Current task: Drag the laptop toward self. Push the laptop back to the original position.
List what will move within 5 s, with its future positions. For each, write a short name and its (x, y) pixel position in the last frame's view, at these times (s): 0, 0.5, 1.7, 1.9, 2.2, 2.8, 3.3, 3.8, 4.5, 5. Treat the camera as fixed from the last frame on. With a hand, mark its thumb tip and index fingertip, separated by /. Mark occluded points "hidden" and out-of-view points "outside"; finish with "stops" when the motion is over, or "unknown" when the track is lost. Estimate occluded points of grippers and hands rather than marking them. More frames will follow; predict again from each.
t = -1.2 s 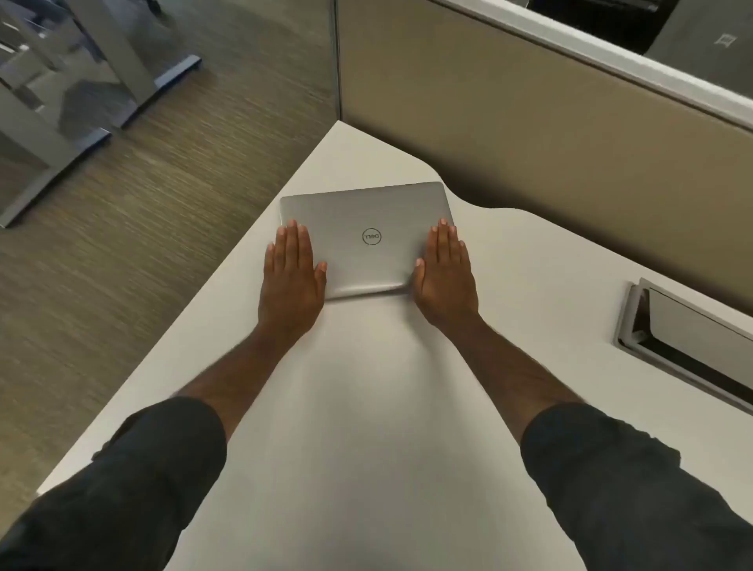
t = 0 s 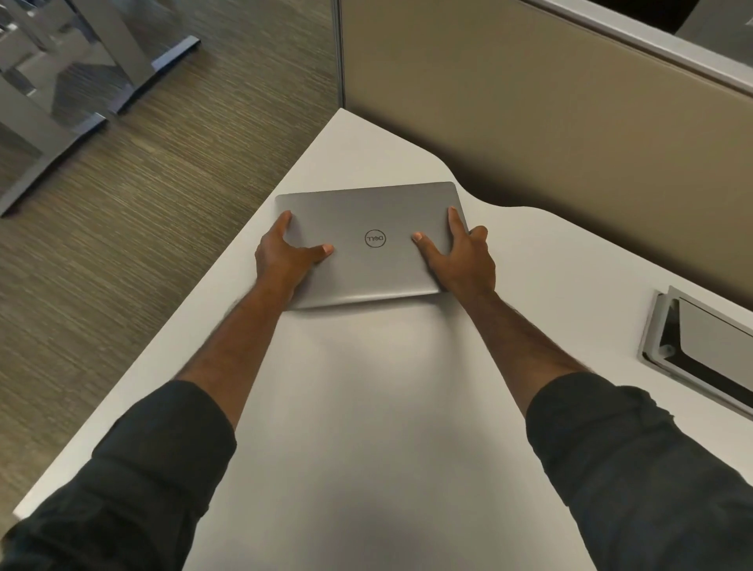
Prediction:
silver Dell laptop: (374, 241) (381, 269) (424, 471) (436, 504) (445, 526) (449, 544) (449, 547) (452, 562) (448, 546) (456, 556)
left hand: (331, 244)/(285, 213) (337, 281)/(287, 243) (369, 482)/(314, 424) (378, 512)/(324, 449) (390, 539)/(336, 472) (393, 564)/(340, 489) (390, 561)/(340, 491) outside/(351, 504) (399, 545)/(338, 483) (403, 539)/(345, 462)
right hand: (418, 234)/(453, 212) (429, 267)/(466, 237) (482, 476)/(524, 428) (495, 504)/(538, 457) (506, 531)/(549, 486) (511, 546)/(554, 509) (510, 552)/(555, 516) (496, 557)/(540, 502) (504, 538)/(546, 502) (515, 561)/(562, 524)

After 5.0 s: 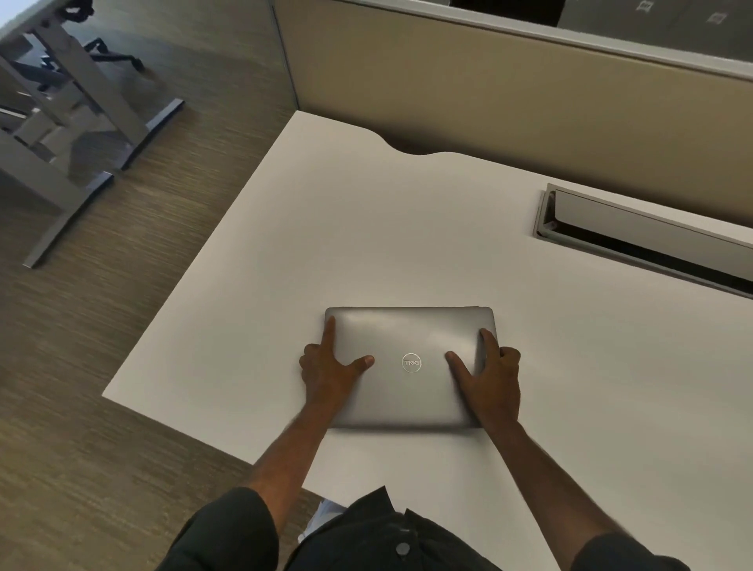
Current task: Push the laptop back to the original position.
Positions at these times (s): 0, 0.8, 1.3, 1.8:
silver Dell laptop: (411, 365) (436, 367) stops
left hand: (371, 355)/(327, 318) (400, 343)/(374, 296) (396, 342)/(374, 299) (386, 333)/(371, 302)
right hand: (449, 356)/(482, 334) (477, 369)/(515, 363) (477, 372)/(516, 364) (493, 374)/(520, 364)

